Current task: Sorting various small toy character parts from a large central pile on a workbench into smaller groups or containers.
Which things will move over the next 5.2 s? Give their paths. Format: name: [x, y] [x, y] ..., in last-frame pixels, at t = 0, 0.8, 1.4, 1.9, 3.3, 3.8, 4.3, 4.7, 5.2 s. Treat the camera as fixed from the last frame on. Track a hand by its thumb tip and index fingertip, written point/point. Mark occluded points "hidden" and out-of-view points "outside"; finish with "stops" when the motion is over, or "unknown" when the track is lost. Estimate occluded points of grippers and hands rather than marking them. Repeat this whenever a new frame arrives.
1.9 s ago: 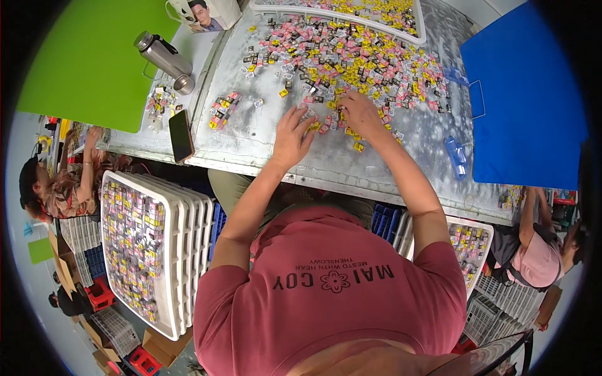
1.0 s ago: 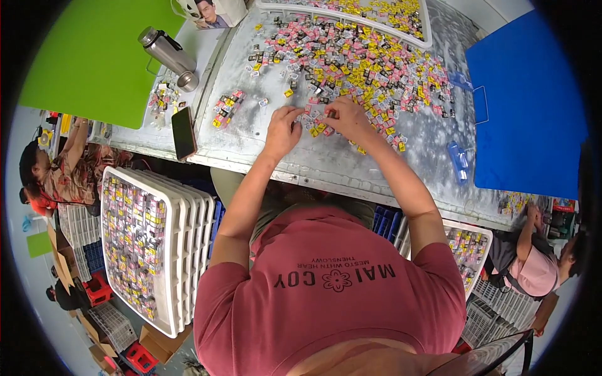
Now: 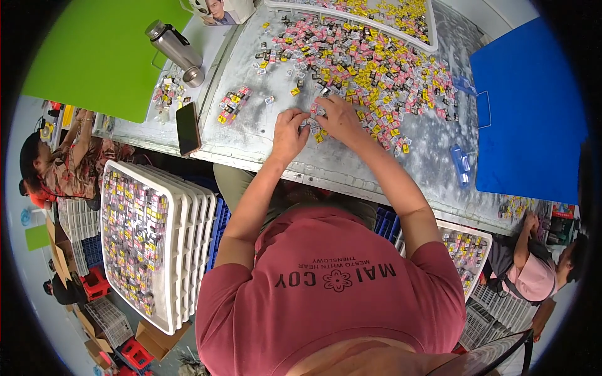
left hand: [306, 128]/[308, 115] [307, 126]/[304, 113] [298, 97]/[298, 86] [306, 98]/[307, 89] [366, 169]/[370, 162] [368, 170]/[371, 162] [368, 169]/[369, 164] [366, 171]/[369, 165] [360, 172]/[369, 166]
right hand: [319, 117]/[319, 104] [321, 116]/[316, 107] [325, 115]/[323, 107] [323, 116]/[325, 106] [381, 172]/[383, 162] [377, 173]/[378, 160] [376, 173]/[378, 160] [374, 173]/[376, 160] [377, 174]/[380, 167]

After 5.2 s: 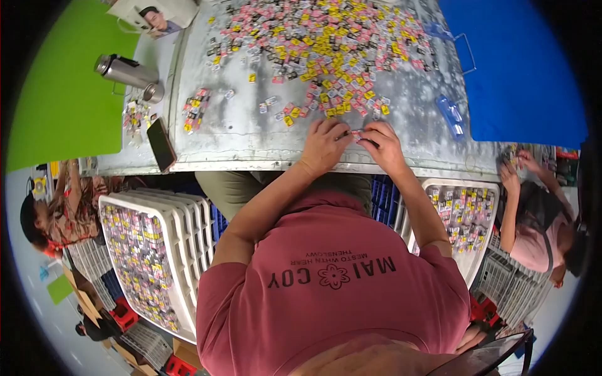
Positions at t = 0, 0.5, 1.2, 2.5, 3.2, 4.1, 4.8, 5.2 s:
row of mixed-colour toy tiles: hidden hidden hidden [257, 120] [261, 117] [269, 116] stops
left hand: [343, 144]/[350, 136] [298, 128]/[293, 104] [282, 111]/[275, 89] [265, 125]/[259, 110] [264, 123]/[261, 109] [274, 121]/[271, 107] stops
right hand: [360, 143]/[362, 135] [313, 131]/[303, 104] [300, 99]/[286, 83] [279, 117]/[270, 104] [276, 121]/[268, 107] [283, 97]/[277, 90] [303, 109]/[296, 98] [284, 76]/[282, 71]

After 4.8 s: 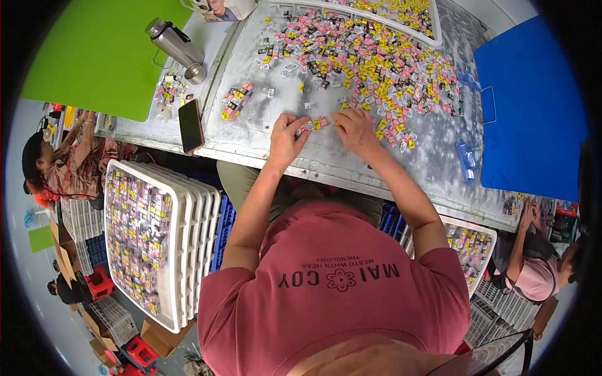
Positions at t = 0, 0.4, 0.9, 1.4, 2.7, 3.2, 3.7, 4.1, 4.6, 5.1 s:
row of mixed-colour toy tiles: [306, 126] [307, 127] [306, 127] [306, 127] [319, 125] [322, 142] [318, 146] [315, 138] stops
yellow toy tile: [317, 124] [317, 124] [317, 124] [317, 124] [332, 125] [343, 162] stops
black toy tile: hidden hidden [328, 119] [331, 124] [331, 124] [331, 124] [331, 124] [332, 127] [328, 134] [328, 134]
yellow toy tile: hidden hidden hidden hidden hidden [364, 146] [356, 143] [350, 141] [342, 138] [341, 135]
left hand: [307, 132]/[307, 119] [308, 133]/[308, 119] [307, 132]/[307, 119] [307, 133]/[308, 118] [324, 131]/[322, 120] [326, 148]/[325, 136] [319, 151]/[318, 139] [318, 143]/[316, 130] stops
right hand: [336, 127]/[333, 116] [326, 92]/[325, 88] [326, 112]/[323, 109] [330, 108]/[327, 104] [337, 131]/[335, 123] [372, 146]/[367, 138] [359, 144]/[356, 134] [338, 133]/[340, 123] [342, 142]/[338, 132] [364, 123]/[360, 115]

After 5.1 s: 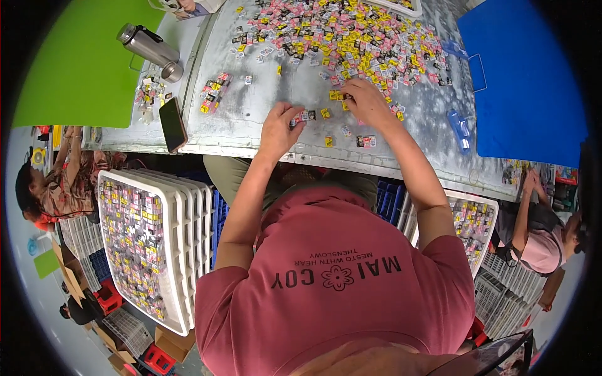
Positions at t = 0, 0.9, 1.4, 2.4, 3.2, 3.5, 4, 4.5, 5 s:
row of mixed-colour toy tiles: [301, 117] [303, 117] [303, 118] [304, 118] [364, 151] [363, 149] stops
yellow toy tile: [325, 114] [325, 115] [325, 115] hidden hidden [379, 148] [376, 148] [376, 145] [374, 142]
left hand: [301, 123]/[301, 108] [301, 123]/[301, 109] [301, 124]/[300, 108] [304, 123]/[301, 111] [357, 156]/[357, 147] [355, 156]/[352, 146] [353, 156]/[352, 146] [347, 161]/[358, 151] [346, 161]/[357, 149]
right hand: [349, 99]/[344, 91] [323, 120]/[315, 107] [320, 123]/[315, 110] [319, 123]/[313, 111] [374, 159]/[370, 145] [375, 154]/[373, 143] [373, 154]/[374, 144] [378, 152]/[382, 147] [374, 151]/[378, 144]

